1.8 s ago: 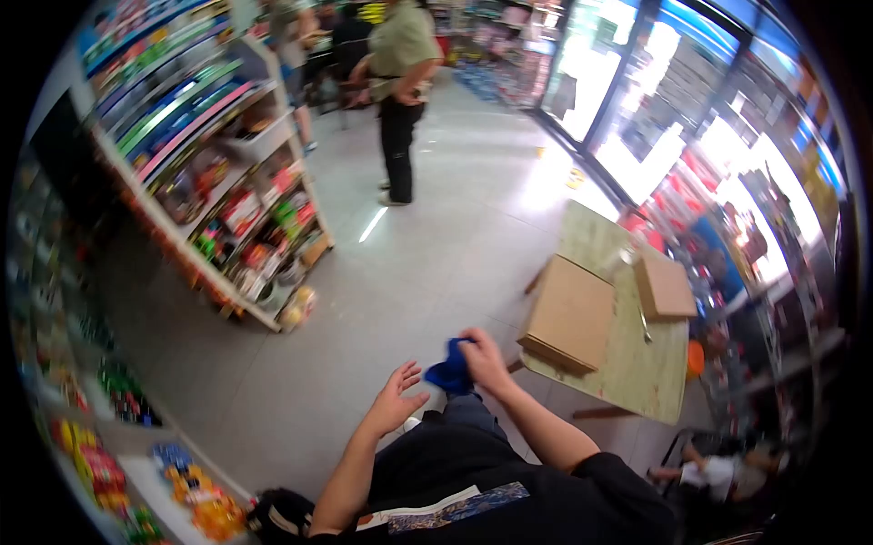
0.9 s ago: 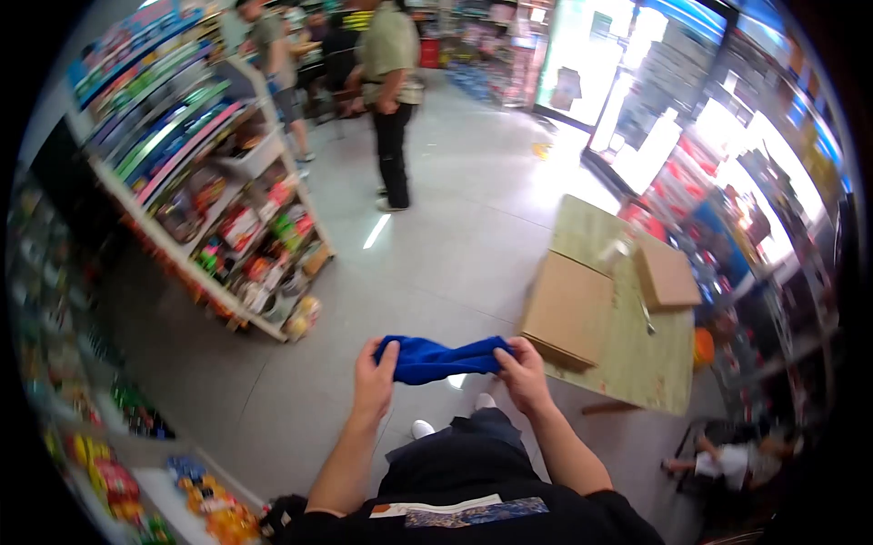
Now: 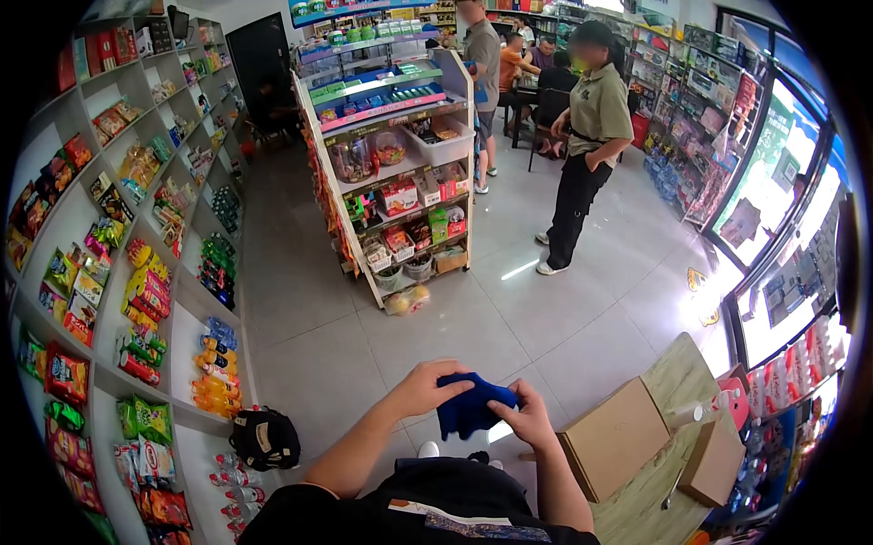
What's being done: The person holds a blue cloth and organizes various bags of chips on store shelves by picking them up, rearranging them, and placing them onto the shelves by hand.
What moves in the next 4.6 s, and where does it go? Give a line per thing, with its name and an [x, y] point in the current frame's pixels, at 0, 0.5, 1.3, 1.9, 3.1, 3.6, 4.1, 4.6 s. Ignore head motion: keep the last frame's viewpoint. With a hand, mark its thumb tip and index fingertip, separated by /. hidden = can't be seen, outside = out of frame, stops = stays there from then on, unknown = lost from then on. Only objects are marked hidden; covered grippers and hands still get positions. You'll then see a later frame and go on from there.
blue cloth: [473, 406] [499, 394] [531, 418] [532, 426] [493, 410] [426, 434] [374, 450] [295, 445]
left hand: [469, 386]/[470, 378] [461, 391]/[466, 384] [506, 432]/[515, 411] [491, 444]/[496, 429] [463, 424]/[454, 418] [415, 415]/[403, 409] [344, 451]/[338, 450] [251, 436]/[248, 433]
right hand: [490, 404]/[505, 402] [520, 391]/[536, 379] [538, 414]/[540, 403] [548, 421]/[553, 411] [542, 370]/[543, 349] [449, 412]/[431, 420] [392, 428]/[385, 426] [314, 438]/[315, 437]

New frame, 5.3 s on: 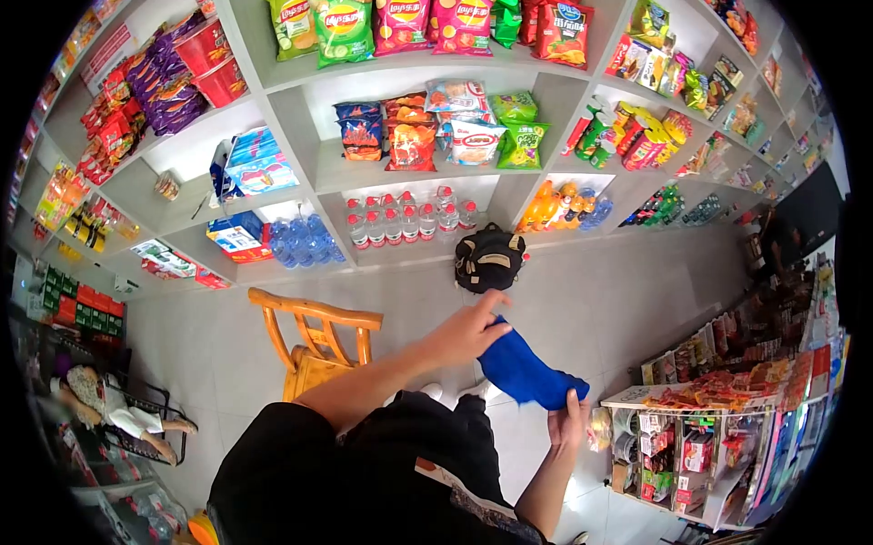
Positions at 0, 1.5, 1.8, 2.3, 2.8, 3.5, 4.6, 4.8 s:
blue cloth: [525, 372] [509, 264] [462, 227] [450, 243] [453, 249] [461, 242] [434, 201] [400, 243]
left hand: [507, 328]/[506, 312] [449, 219]/[443, 218] [401, 199]/[398, 201] [380, 235]/[384, 242] [361, 333]/[359, 321] [389, 325]/[389, 323] [387, 216]/[393, 219] [352, 260]/[360, 261]
right hand: [572, 390]/[571, 382] [530, 277]/[514, 258] [517, 232]/[499, 225] [483, 229]/[471, 225] [481, 234]/[473, 232] [488, 232]/[479, 230] [460, 195]/[452, 199] [420, 216]/[413, 220]

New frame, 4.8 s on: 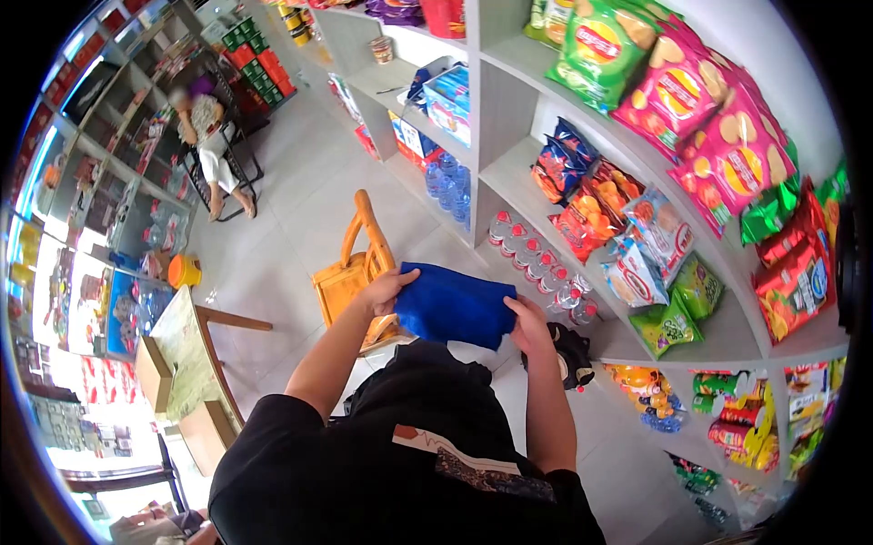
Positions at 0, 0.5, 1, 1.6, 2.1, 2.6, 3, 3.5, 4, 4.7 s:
blue cloth: [456, 307] [372, 246] [379, 247] stops
blue Lonely God chip bag: hidden hidden hidden hidden hidden hidden hidden outside [468, 167] [506, 135]
left hand: [418, 271]/[427, 275] [339, 243]/[347, 244] [385, 260]/[378, 249] [409, 206]/[402, 203] unknown
right hand: [507, 298]/[502, 293] [416, 237]/[421, 231] [389, 277]/[390, 278] [499, 239]/[497, 239] unknown

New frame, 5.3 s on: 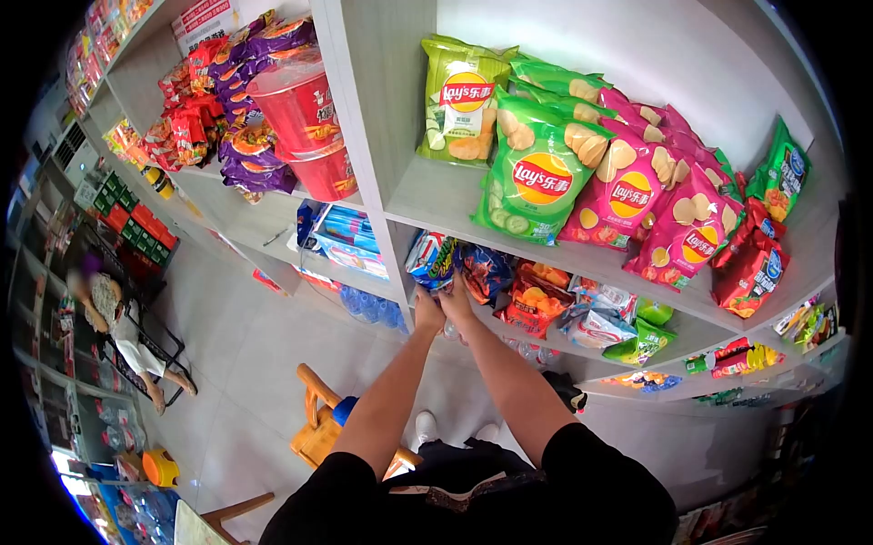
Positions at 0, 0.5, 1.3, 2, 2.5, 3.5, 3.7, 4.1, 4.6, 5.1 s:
blue Lonely God chip bag: hidden hidden hidden hidden hidden [514, 336] [463, 385] [502, 317] [509, 262] [501, 260]
left hand: [446, 297]/[418, 278] [429, 332]/[427, 336] unknown
right hand: [438, 288]/[454, 264] [463, 331]/[466, 322] unknown

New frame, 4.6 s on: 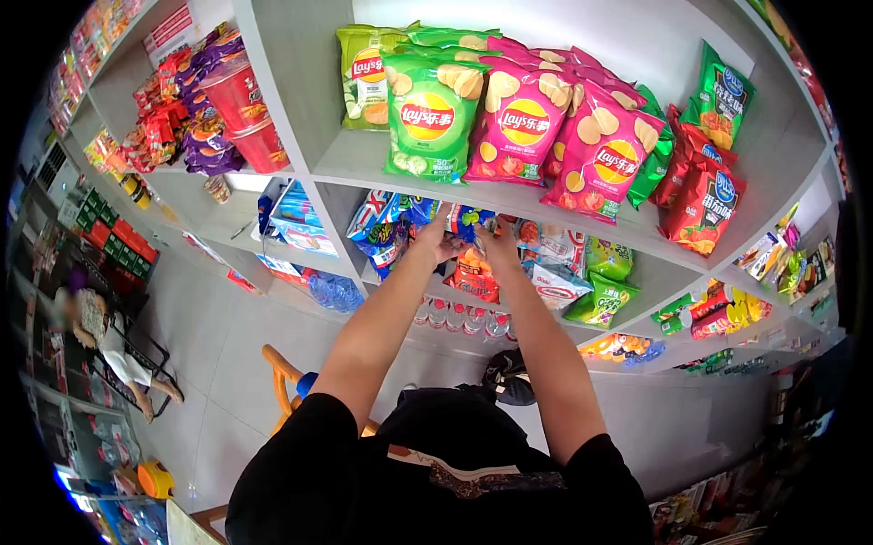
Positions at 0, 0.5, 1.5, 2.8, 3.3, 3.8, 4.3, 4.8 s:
blue Lonely God chip bag: [439, 218] [433, 218] [449, 222] [459, 224] stops
blue Lonely God chip bag: hidden hidden hidden hidden hidden hidden outside [469, 342]
left hand: [448, 201]/[456, 219] [446, 213]/[445, 225] [435, 226]/[433, 239] outside unknown
right hand: [476, 227]/[487, 217] [478, 226]/[489, 217] [493, 240]/[516, 226] unknown

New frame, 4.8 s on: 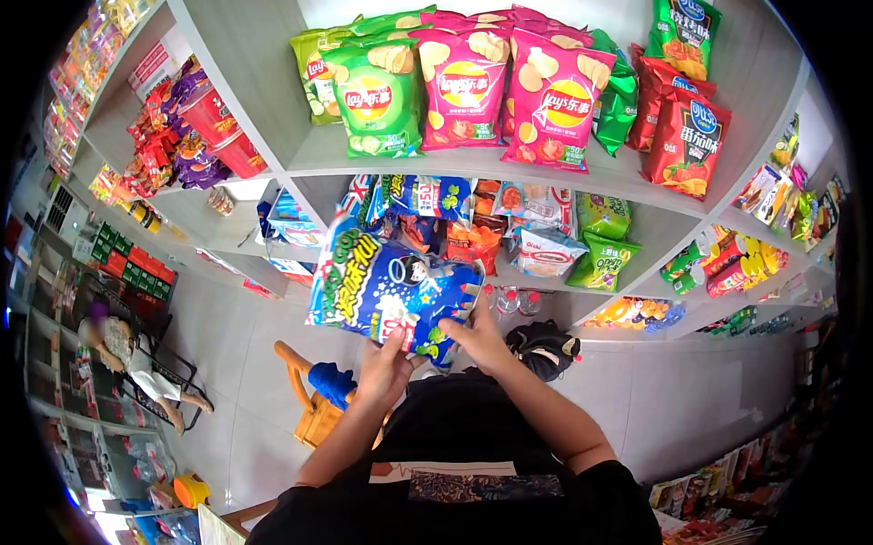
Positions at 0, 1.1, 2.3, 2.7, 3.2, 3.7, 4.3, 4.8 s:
blue Lonely God chip bag: [396, 293] hidden [435, 196] stops
left hand: [398, 326]/[398, 309] [383, 160]/[398, 164] [382, 183]/[390, 195] [395, 226]/[400, 239] [409, 42]/[418, 45] unknown
right hand: [438, 325]/[458, 282] [483, 158]/[480, 157] [489, 176]/[493, 179] [518, 222]/[518, 221] [652, 77]/[648, 65] unknown

